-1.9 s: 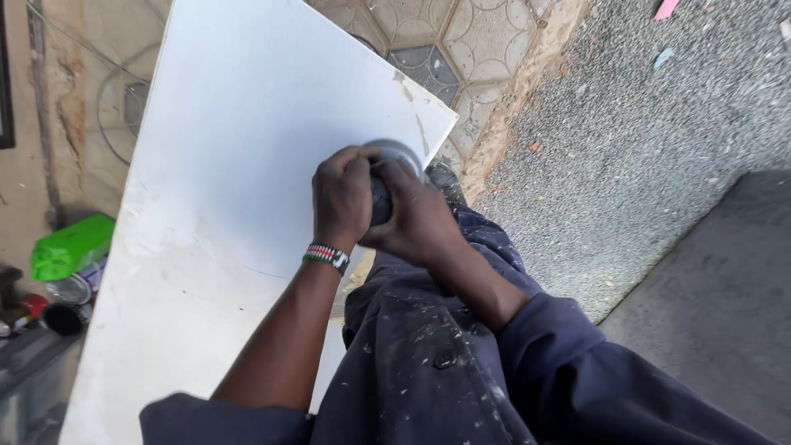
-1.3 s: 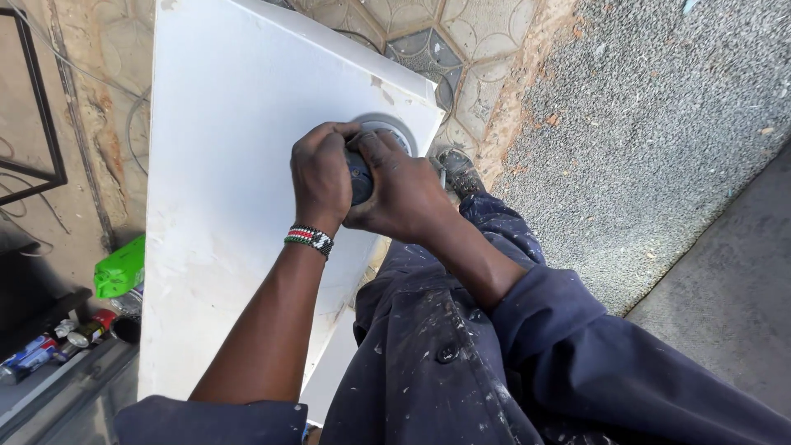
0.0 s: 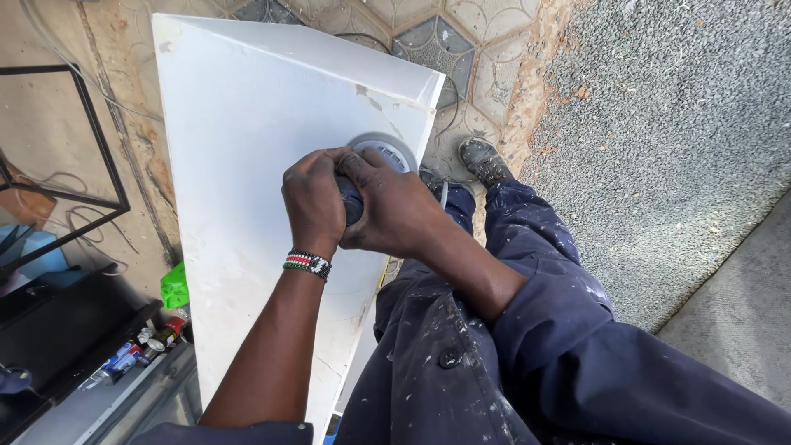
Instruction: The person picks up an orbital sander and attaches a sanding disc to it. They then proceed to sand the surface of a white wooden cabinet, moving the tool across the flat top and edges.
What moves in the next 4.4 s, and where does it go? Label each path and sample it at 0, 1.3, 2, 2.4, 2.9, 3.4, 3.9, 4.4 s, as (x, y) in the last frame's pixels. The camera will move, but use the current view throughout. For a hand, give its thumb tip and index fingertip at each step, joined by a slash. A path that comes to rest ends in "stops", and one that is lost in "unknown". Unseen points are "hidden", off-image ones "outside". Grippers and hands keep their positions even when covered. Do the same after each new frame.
orbital sander: (368, 177) (340, 134) (338, 220) (363, 186) (340, 227) (325, 332) (320, 360) (354, 304)
left hand: (326, 157)/(345, 139) (298, 103)/(322, 100) (294, 215)/(315, 196) (317, 176)/(340, 165) (305, 218)/(325, 201) (298, 336)/(312, 309) (294, 367)/(307, 341) (334, 302)/(351, 287)
right hand: (329, 237)/(331, 171) (292, 192)/(304, 127) (309, 276)/(299, 225) (332, 247)/(329, 182) (309, 293)/(311, 230) (310, 387)/(306, 339) (312, 413)/(305, 368) (353, 360)/(344, 305)

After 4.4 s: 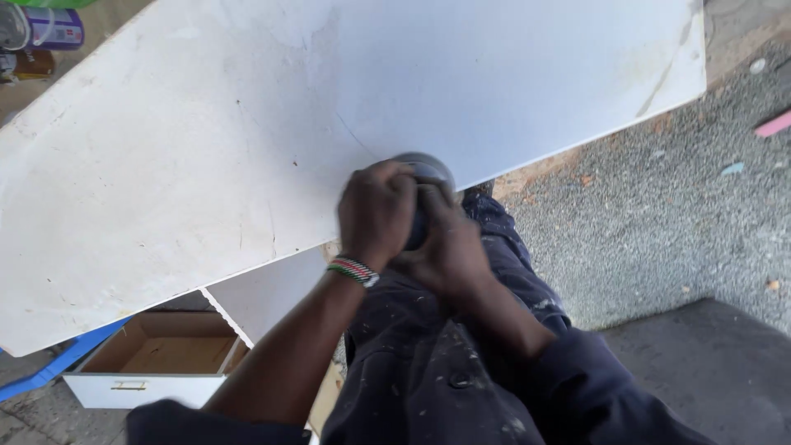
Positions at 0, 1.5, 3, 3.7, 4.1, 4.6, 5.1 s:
orbital sander: (418, 194) (439, 188) (404, 182) (409, 177) (328, 253) (463, 153) (300, 235)
left hand: (401, 175)/(414, 173) (279, 188)/(274, 233) (296, 186)/(298, 208) (309, 183)/(319, 204) (290, 181)/(294, 195) (292, 208)/(295, 214) (251, 189)/(286, 231)
right hand: (379, 249)/(402, 186) (438, 204)/(468, 177) (412, 191)/(417, 164) (418, 188)/(422, 164) (328, 276)/(340, 241) (465, 154)/(491, 131) (292, 259)/(313, 220)

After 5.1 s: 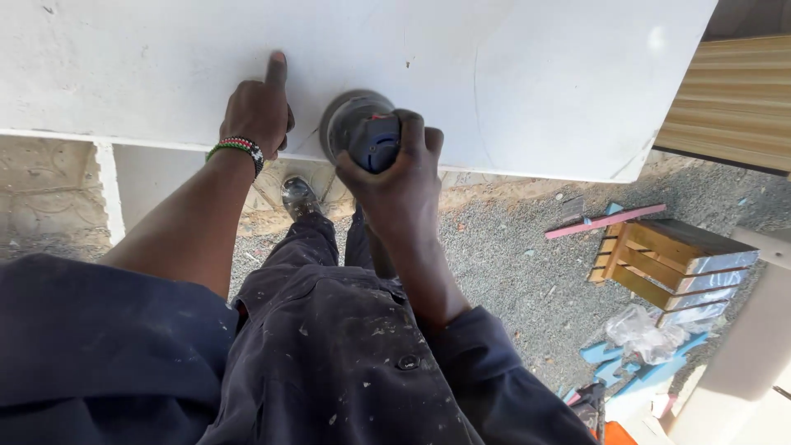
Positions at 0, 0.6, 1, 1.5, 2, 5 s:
orbital sander: (366, 133) (532, 123) (371, 50) (518, 60) (408, 115) (380, 154)
left hand: (277, 50)/(289, 128) (300, 57)/(312, 134) (291, 45)/(307, 132) (301, 59)/(315, 123) (302, 62)/(307, 112) (227, 43)/(246, 74)
right hand: (340, 157)/(387, 125) (546, 124)/(577, 114) (353, 70)/(400, 36) (528, 57)/(563, 43) (404, 137)/(447, 98) (387, 178)/(407, 127)

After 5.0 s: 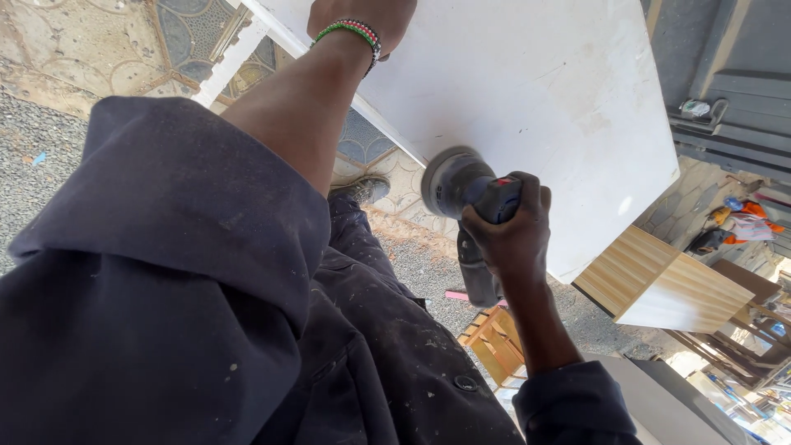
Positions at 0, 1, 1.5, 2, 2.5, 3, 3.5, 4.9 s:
orbital sander: (471, 189) (494, 172) (449, 127) (480, 164) (482, 169) (422, 157) (531, 192) (547, 157)
left hand: (389, 19)/(386, 54) outside/(388, 28) (372, 5)/(377, 43) (411, 43)/(376, 56) (420, 24)/(375, 71) (407, 46)/(369, 65) (412, 65)/(367, 70) (395, 17)/(344, 68)
right hand: (468, 211)/(505, 183) (498, 186)/(530, 175) (441, 146)/(487, 126) (477, 177)/(515, 165) (476, 181)/(513, 174) (405, 179)/(450, 161) (536, 198)/(561, 200) (554, 157)/(578, 160)

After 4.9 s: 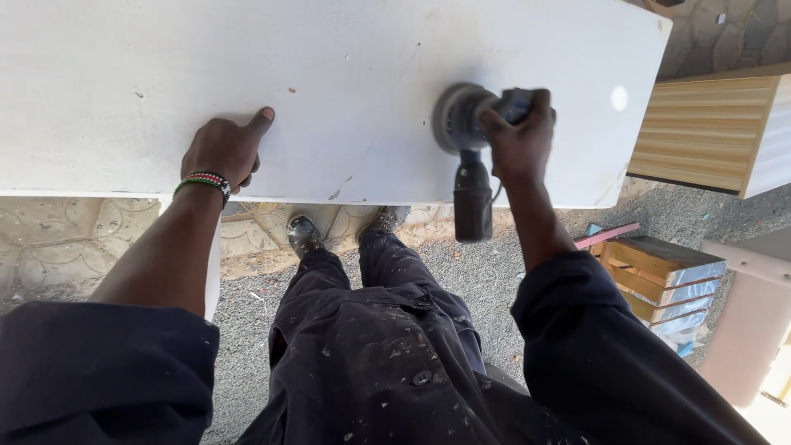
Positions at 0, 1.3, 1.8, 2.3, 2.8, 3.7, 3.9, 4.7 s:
orbital sander: (481, 119) (440, 80) (395, 159) (462, 135) (357, 80) (453, 67) (434, 39) (467, 2)
left hand: (268, 112)/(257, 173) (278, 131)/(254, 165) (325, 136)/(297, 162) (305, 8)/outside (297, 3)/outside (306, 12)/outside (306, 13)/outside (310, 6)/outside
right hand: (485, 116)/(514, 101) (421, 84)/(463, 63) (369, 182)/(407, 156) (449, 137)/(484, 138) (312, 74)/(359, 86) (445, 70)/(474, 80) (424, 40)/(454, 50) outside

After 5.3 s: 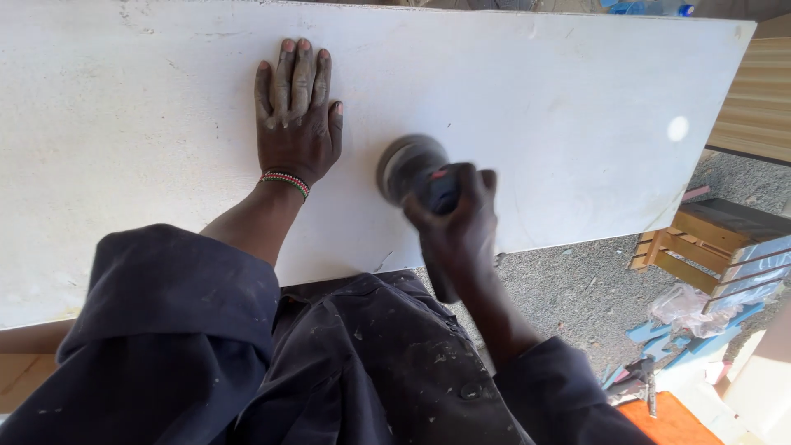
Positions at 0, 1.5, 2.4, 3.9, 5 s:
orbital sander: (423, 179) (482, 138) (475, 146) (486, 139) (444, 154)
right hand: (410, 197)/(442, 178) (488, 142)/(514, 132) (467, 147)/(511, 139) (476, 154)/(509, 132) (431, 175)/(462, 151)

